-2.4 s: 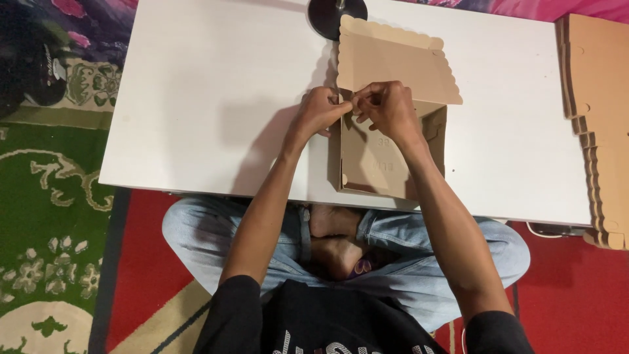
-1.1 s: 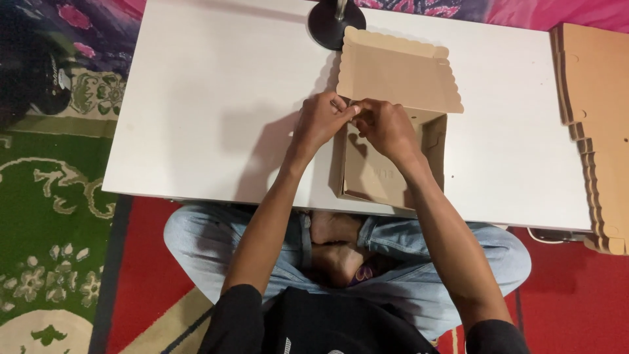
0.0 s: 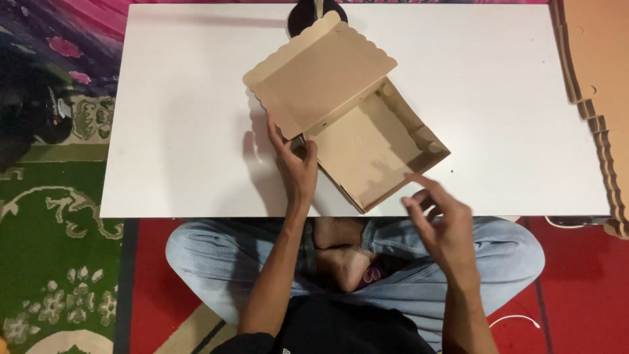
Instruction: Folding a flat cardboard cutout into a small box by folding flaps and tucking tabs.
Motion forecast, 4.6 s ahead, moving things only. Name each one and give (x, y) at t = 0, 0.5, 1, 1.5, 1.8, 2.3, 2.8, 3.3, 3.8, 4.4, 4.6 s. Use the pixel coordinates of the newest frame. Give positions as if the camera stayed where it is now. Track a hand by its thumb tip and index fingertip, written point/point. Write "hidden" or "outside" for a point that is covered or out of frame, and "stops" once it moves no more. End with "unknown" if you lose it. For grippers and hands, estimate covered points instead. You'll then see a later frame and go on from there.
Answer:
brown cardboard box with scalloped lid: (346, 116) (355, 132) (390, 117) (391, 121) (377, 123) (377, 120) (383, 113) (386, 112) (391, 109) (388, 113) (389, 114)
left hand: (308, 141)/(269, 117) (298, 191)/(246, 176) (277, 160)/(255, 132) (301, 94)/(310, 78) (289, 153)/(292, 138) (305, 182)/(299, 171) (333, 154)/(336, 144) (338, 150)/(332, 130) (308, 173)/(314, 154) (326, 197)/(322, 171) (324, 198)/(326, 171)
right hand: (399, 203)/(405, 175) (439, 174)/(445, 174) (491, 116)/(493, 104) (396, 180)/(405, 157) (413, 163)/(445, 130) (412, 169)/(422, 152) (427, 145)/(434, 116) (422, 143)/(442, 119) (461, 176)/(458, 164) (422, 201)/(420, 180) (406, 199)/(422, 179)

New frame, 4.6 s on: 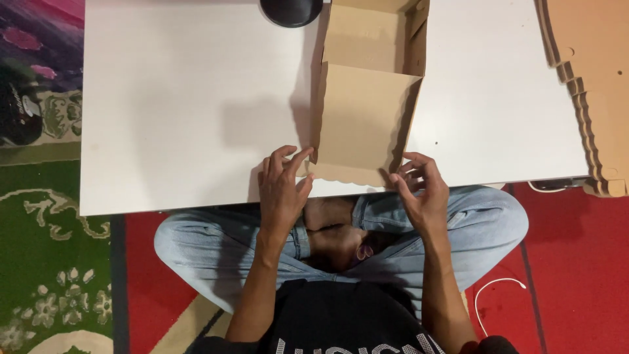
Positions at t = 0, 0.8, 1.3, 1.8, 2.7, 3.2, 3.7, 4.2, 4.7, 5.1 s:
brown cardboard box with scalloped lid: (370, 88) (356, 81) (343, 67) (341, 55) (332, 60) (338, 61) (351, 67) stops
left hand: (310, 180)/(310, 152) (254, 147)/(223, 123) (297, 159)/(273, 127) (290, 147)/(287, 144) (284, 140)/(285, 141) (302, 141)/(301, 144) (330, 156)/(329, 155) (332, 157)/(329, 154) (334, 156)/(330, 153) (337, 159)/(331, 153)
right hand: (392, 174)/(407, 153) (354, 191)/(365, 165) (328, 166)/(330, 145) (318, 143)/(310, 127) (309, 137)/(303, 134) (321, 140)/(320, 132) (343, 157)/(348, 164) (346, 153)/(346, 161) stops

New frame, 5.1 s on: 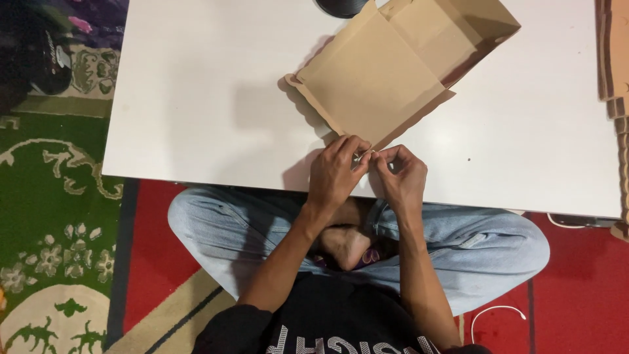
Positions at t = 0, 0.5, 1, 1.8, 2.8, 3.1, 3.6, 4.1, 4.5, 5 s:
brown cardboard box with scalloped lid: (403, 64) (404, 62) (405, 60) (414, 75) (439, 78) stops
left hand: (369, 158)/(364, 151) (367, 157)/(371, 146) (362, 156)/(372, 143) (302, 130)/(304, 93) (356, 171)/(362, 158) (357, 159)/(360, 148) (366, 162)/(368, 151) (380, 147)/(368, 146) (363, 143)/(362, 140) (363, 154)/(368, 127)
right hand: (375, 153)/(377, 159) (374, 156)/(375, 156) (373, 152)/(374, 156) (408, 167)/(411, 174) (375, 150)/(379, 154) (372, 151)/(373, 150) (384, 151)/(374, 146) (366, 168)/(376, 170) (370, 171)/(374, 175) (382, 153)/(384, 160)

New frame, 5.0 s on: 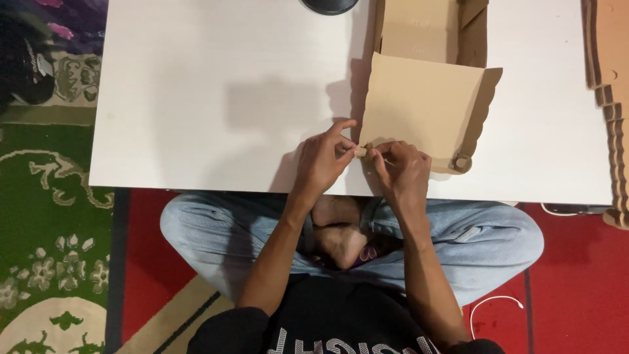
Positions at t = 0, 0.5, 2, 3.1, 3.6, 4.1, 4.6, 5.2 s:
brown cardboard box with scalloped lid: (429, 74) (427, 74) (419, 86) (325, 151) (300, 109) (346, 80) (357, 103) (348, 107)
left hand: (353, 153)/(357, 125) (357, 150)/(355, 117) (342, 158)/(339, 159) (193, 153)/(205, 135) (256, 139)/(179, 113) (278, 92)/(270, 83) (293, 93)/(310, 64) (279, 128)/(285, 101)
right hand: (372, 151)/(375, 158) (372, 151)/(372, 157) (469, 132)/(487, 118) (417, 193)/(441, 144) (369, 195)/(418, 157) (444, 134)/(484, 105) (419, 102)/(425, 73) (418, 135)/(415, 116)

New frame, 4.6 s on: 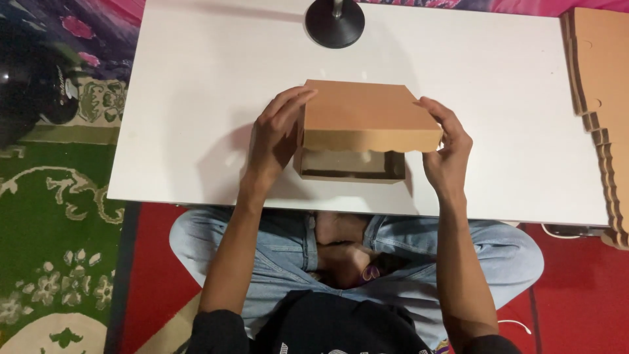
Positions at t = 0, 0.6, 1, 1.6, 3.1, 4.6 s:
brown cardboard box with scalloped lid: (362, 126) (353, 130) (353, 130) (354, 127) (369, 122) (376, 126)
left hand: (304, 116)/(320, 91) (290, 147)/(296, 123) (325, 156)/(321, 121) (357, 144)/(356, 110) (316, 113)/(314, 91) (351, 97)/(348, 65)
right hand: (418, 126)/(423, 100) (418, 156)/(414, 138) (392, 160)/(403, 133) (361, 142)/(362, 109) (425, 133)/(438, 110) (426, 159)/(436, 138)

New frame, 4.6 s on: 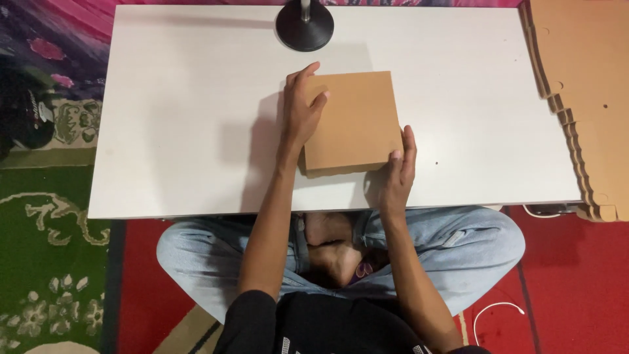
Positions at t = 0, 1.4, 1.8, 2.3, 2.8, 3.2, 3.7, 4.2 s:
brown cardboard box with scalloped lid: (350, 122) (356, 126) (344, 116) (352, 117) (359, 132) (358, 134) (341, 143) (328, 162)
left hand: (323, 96)/(318, 65) (332, 111)/(320, 72) (320, 119)/(284, 85) (336, 143)/(305, 101) (335, 142)/(321, 102) (331, 129)/(328, 91) (343, 203)/(326, 153) (337, 228)/(321, 189)
right hand: (399, 150)/(408, 129) (381, 166)/(408, 143) (402, 120)/(399, 98) (407, 90)/(429, 64) (398, 137)/(427, 104) (387, 146)/(414, 110) (362, 161)/(387, 107) (340, 224)/(352, 184)

